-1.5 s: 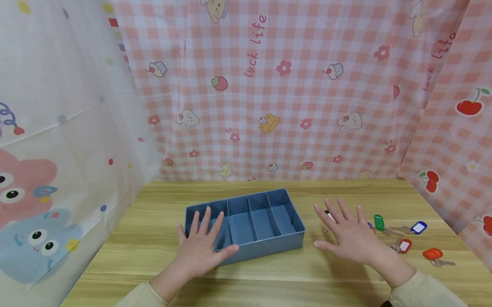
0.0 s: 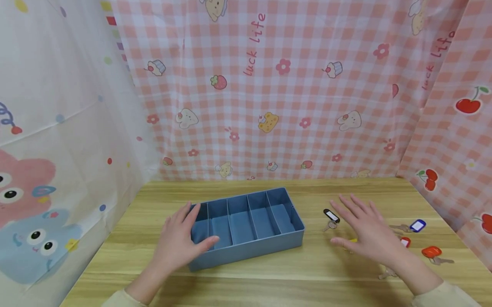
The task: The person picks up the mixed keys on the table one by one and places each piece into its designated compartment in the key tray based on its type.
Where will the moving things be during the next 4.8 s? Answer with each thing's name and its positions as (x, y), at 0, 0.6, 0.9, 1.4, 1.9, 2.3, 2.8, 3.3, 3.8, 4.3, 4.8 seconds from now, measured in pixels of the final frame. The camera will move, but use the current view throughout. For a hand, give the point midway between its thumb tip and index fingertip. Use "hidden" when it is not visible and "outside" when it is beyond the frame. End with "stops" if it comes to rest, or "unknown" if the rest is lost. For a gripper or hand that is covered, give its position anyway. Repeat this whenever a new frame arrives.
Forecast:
blue divided tray: (244, 228) (244, 228) (244, 228) (244, 228) (242, 227) (246, 227) (255, 229) (263, 229) (266, 228) stops
left hand: (210, 217) (196, 214) (189, 214) (187, 218) (188, 222) (192, 220) (200, 218) (207, 216) (211, 215) stops
right hand: (325, 217) (336, 217) (344, 217) (355, 217) (373, 219) (386, 217) (400, 215) (410, 219) (417, 231) (416, 239) (418, 247)

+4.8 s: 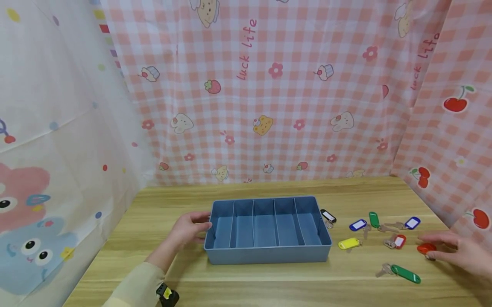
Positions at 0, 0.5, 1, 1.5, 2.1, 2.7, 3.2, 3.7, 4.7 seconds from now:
key with red tag: (427, 249) (427, 249) (424, 250) (423, 244) (411, 228) (384, 215) (354, 204) (330, 197) (288, 194)
right hand: (414, 244) (413, 245) (414, 247) (416, 239) (404, 223) (379, 210) (352, 199) (330, 191) (287, 189)

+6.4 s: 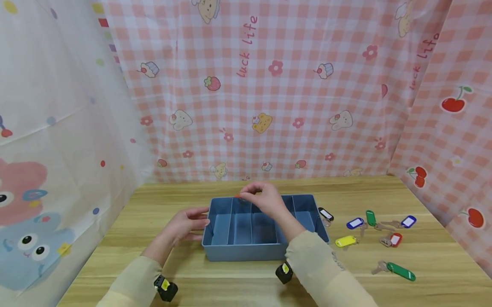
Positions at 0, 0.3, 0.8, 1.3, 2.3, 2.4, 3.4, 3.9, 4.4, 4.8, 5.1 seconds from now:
key with red tag: (239, 198) (232, 197) (225, 199) (222, 206) (219, 237) stops
right hand: (240, 193) (233, 192) (223, 192) (221, 195) (220, 193) (220, 193) (234, 193) (252, 196) (273, 196) (290, 197) (304, 199)

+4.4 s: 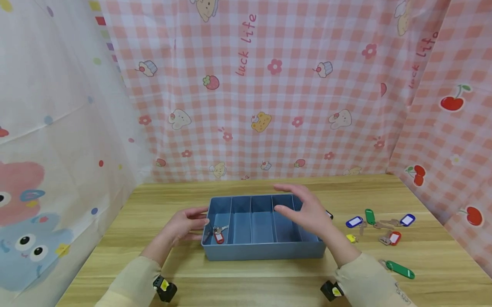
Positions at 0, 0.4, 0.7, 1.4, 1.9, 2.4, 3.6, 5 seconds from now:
right hand: (272, 195) (290, 196) (304, 199) (331, 207) (351, 210) (364, 216) (374, 232) (377, 238)

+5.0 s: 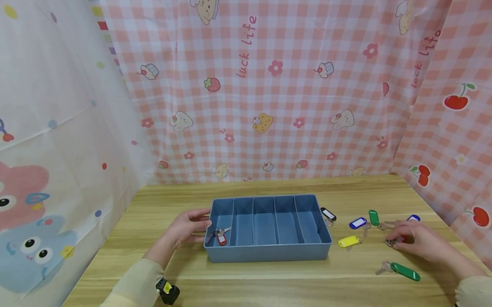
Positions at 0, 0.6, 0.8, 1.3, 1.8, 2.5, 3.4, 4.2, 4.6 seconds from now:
key with red tag: (394, 241) (392, 242) (393, 241) (393, 239) (394, 237) (386, 231) (358, 223) (342, 206) (332, 201)
right hand: (381, 240) (385, 240) (386, 240) (387, 236) (388, 231) (381, 219) (355, 212) (341, 196) (331, 189)

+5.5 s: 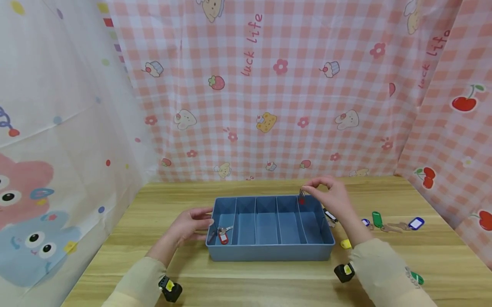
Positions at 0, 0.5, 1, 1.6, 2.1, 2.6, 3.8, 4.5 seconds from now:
key with red tag: (301, 198) (286, 200) (270, 202) (253, 204) (242, 207) (234, 207) (227, 208) (226, 228)
right hand: (301, 186) (284, 187) (268, 189) (251, 192) (239, 195) (231, 194) (226, 197) (223, 194)

